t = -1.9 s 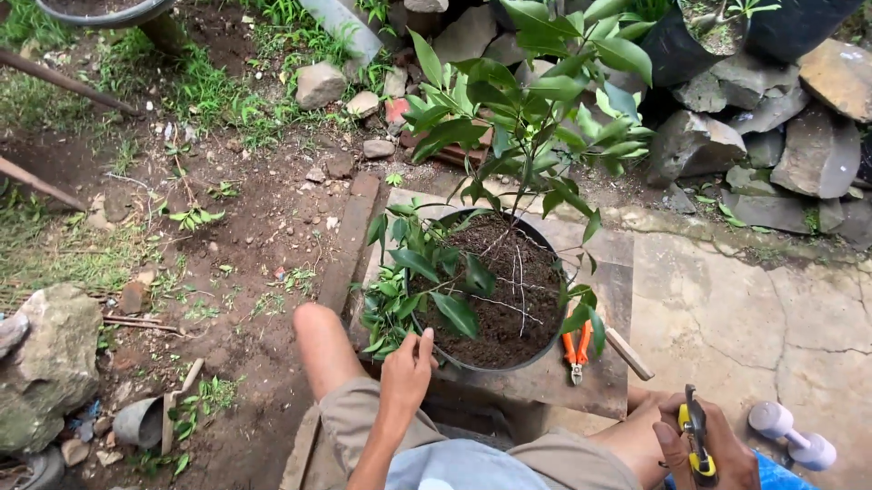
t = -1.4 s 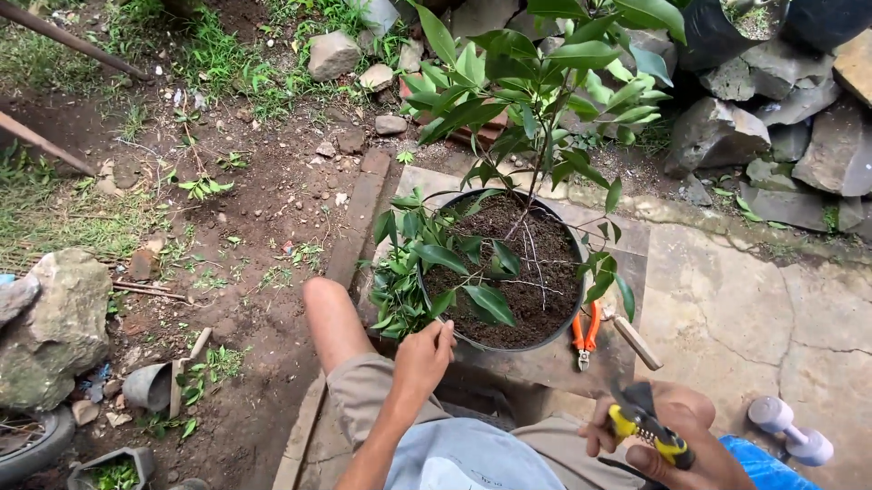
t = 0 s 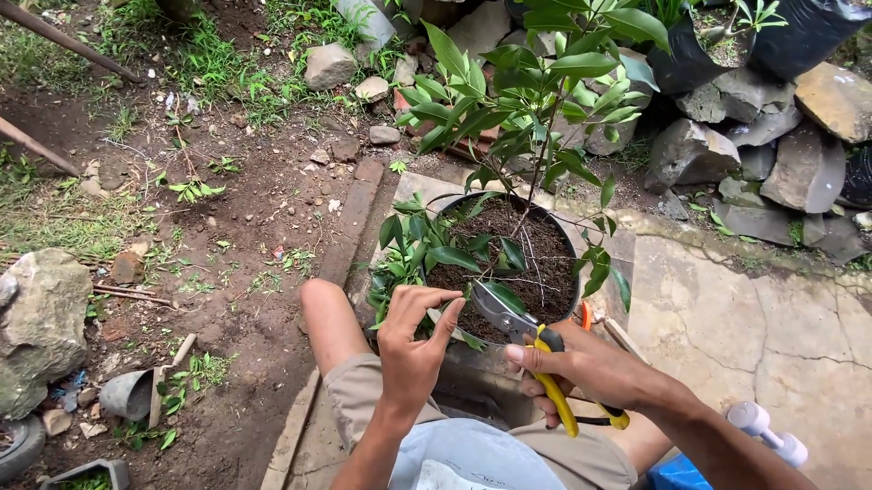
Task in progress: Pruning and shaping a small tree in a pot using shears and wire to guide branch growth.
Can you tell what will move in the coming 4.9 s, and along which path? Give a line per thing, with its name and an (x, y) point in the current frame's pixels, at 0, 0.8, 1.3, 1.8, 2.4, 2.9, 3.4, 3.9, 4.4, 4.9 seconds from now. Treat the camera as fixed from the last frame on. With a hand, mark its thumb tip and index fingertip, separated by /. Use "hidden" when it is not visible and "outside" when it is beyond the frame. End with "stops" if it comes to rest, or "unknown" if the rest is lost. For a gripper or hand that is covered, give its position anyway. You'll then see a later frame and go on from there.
yellow-handled pruning shears: (542, 343) (592, 375) (593, 409) (573, 409) (557, 416) (547, 417) (518, 391) (497, 354) (454, 342) (420, 299)
tiny green shoot tip: (466, 291) (381, 306) hidden hidden hidden hidden hidden hidden hidden hidden
left hand: (461, 307)/(457, 293) (396, 302)/(393, 297) (409, 303)/(412, 289) (415, 267)/(420, 270) (429, 292)/(431, 296) (429, 337)/(445, 351) (359, 285)/(347, 277) (405, 274)/(383, 254) (345, 210)/(337, 194) (360, 236)/(349, 215)
right hand: (506, 355)/(535, 380) (572, 393)/(575, 407) (582, 414)/(569, 423) (563, 419)/(551, 424) (547, 426)/(537, 434) (537, 431)/(529, 440) (501, 409)/(494, 415) (477, 374)/(472, 380) (436, 358)/(438, 376) (396, 309)/(401, 338)

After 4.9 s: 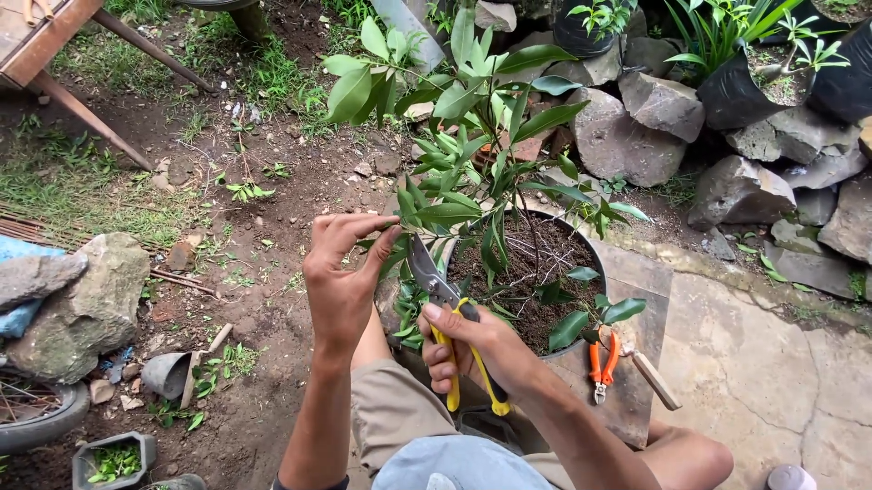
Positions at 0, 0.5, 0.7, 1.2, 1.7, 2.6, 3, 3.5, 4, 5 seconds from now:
yellow-handled pruning shears: (448, 302) (447, 298) (445, 298) (497, 338) (580, 420) (611, 407) (626, 427) (631, 415) (555, 428) (551, 419)
small green sprig: (403, 226) (405, 229) (405, 229) (341, 247) hidden hidden hidden hidden hidden hidden
left hand: (399, 238)/(391, 218) (402, 243)/(396, 225) (400, 245)/(393, 225) (340, 263)/(332, 252) (421, 338)/(426, 320) (514, 403)/(514, 388) (528, 357)/(528, 363) (541, 360)/(530, 364) (526, 362)/(530, 362) (472, 352)/(447, 346)
right hand: (425, 310)/(427, 338) (424, 305)/(428, 334) (423, 304)/(432, 332) (478, 351)/(480, 372) (573, 432)/(545, 415) (594, 411)/(584, 404) (598, 427)/(585, 419) (614, 421)/(595, 416) (535, 429)/(518, 433) (528, 420)/(518, 420)

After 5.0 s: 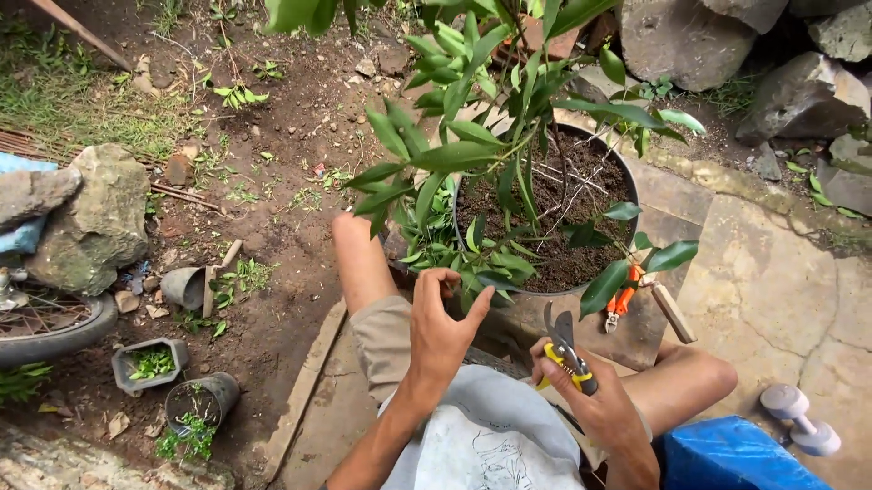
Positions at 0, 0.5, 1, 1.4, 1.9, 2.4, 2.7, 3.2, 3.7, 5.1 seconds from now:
yellow-handled pruning shears: (567, 361) (519, 351) (488, 332) (494, 325) (494, 325) (506, 322) (532, 330) (579, 350) (595, 362) (652, 371)
narrow green leaf: hidden (426, 293) (427, 295) (431, 290) (434, 291) (429, 290) (405, 275) hidden hidden hidden
left hand: (485, 289)/(457, 281) (443, 285)/(437, 279) (445, 281)/(441, 279) (447, 287)/(444, 284) (451, 289)/(446, 285) (450, 287)/(441, 280) (426, 279)/(415, 273) (429, 250)/(426, 255) (449, 281)/(455, 269) (483, 258)/(488, 284)
right hand: (543, 361)/(531, 358) (498, 355)/(493, 374) (463, 337)/(475, 364) (469, 327)/(480, 359) (472, 329)/(478, 358) (474, 330)/(503, 341) (501, 343)/(533, 364) (562, 360)/(552, 366) (581, 368)/(569, 369) (637, 377)/(614, 370)

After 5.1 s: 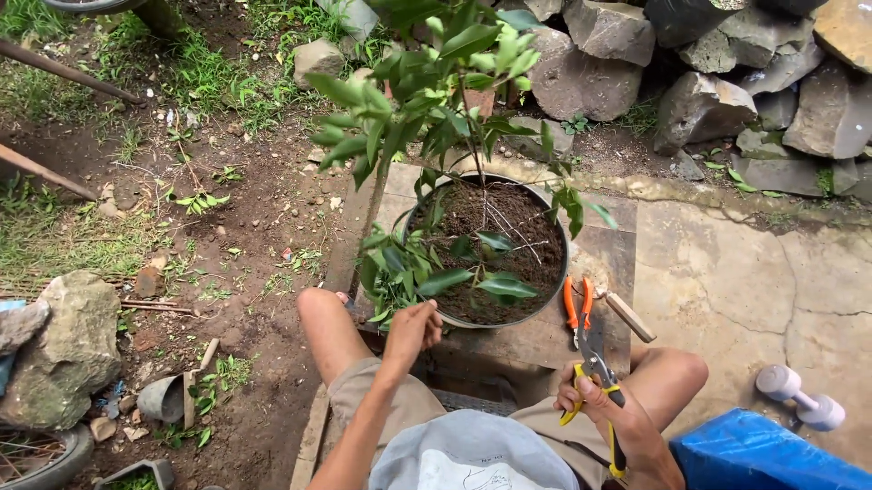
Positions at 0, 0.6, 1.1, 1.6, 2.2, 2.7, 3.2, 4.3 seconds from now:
yellow-handled pruning shears: (597, 373) (615, 381) (610, 380) (600, 392) (595, 396) (586, 391) (585, 388) (535, 365)
left hand: (432, 303)/(441, 326) (416, 287)/(420, 315) (430, 299)/(431, 327) (409, 278)/(403, 305) (456, 326)/(421, 300) (429, 320)/(433, 302) (400, 292)/(396, 286) (411, 231)/(398, 219)
right hand: (583, 381)/(566, 380) (600, 383)/(580, 378) (597, 382)/(578, 377) (591, 395)/(570, 392) (583, 401)/(561, 396) (574, 395)/(554, 394) (572, 392)/(557, 394) (518, 375)/(495, 382)

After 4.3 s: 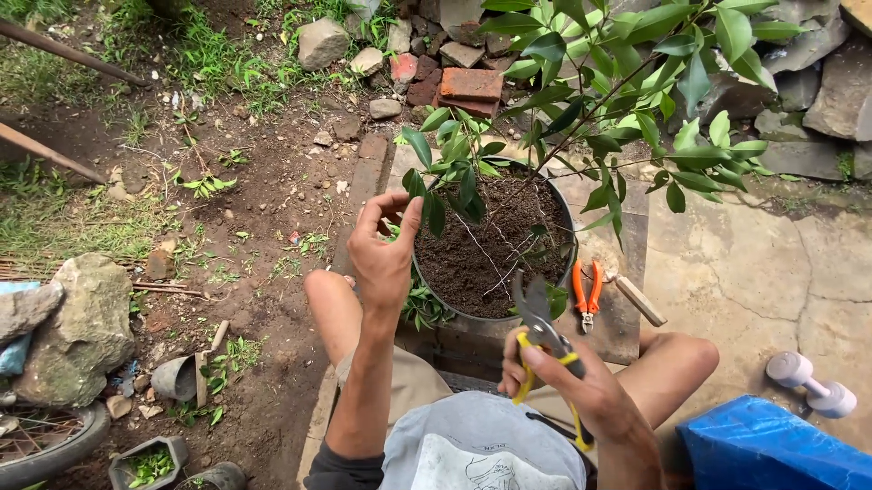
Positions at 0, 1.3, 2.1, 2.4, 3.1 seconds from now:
yellow-handled pruning shears: (546, 343) (458, 259) (456, 256) (458, 256) (491, 370)
small dark green leaf: (414, 186) (410, 210) (407, 213) (406, 211) hidden
left hand: (420, 208)/(406, 196) (407, 223)/(403, 217) (414, 231)/(410, 225) (404, 227)/(402, 222) (410, 270)/(406, 267)
right hand: (529, 352)/(505, 360) (431, 256)/(434, 291) (428, 251)/(434, 287) (432, 252)/(439, 285) (472, 386)/(477, 395)

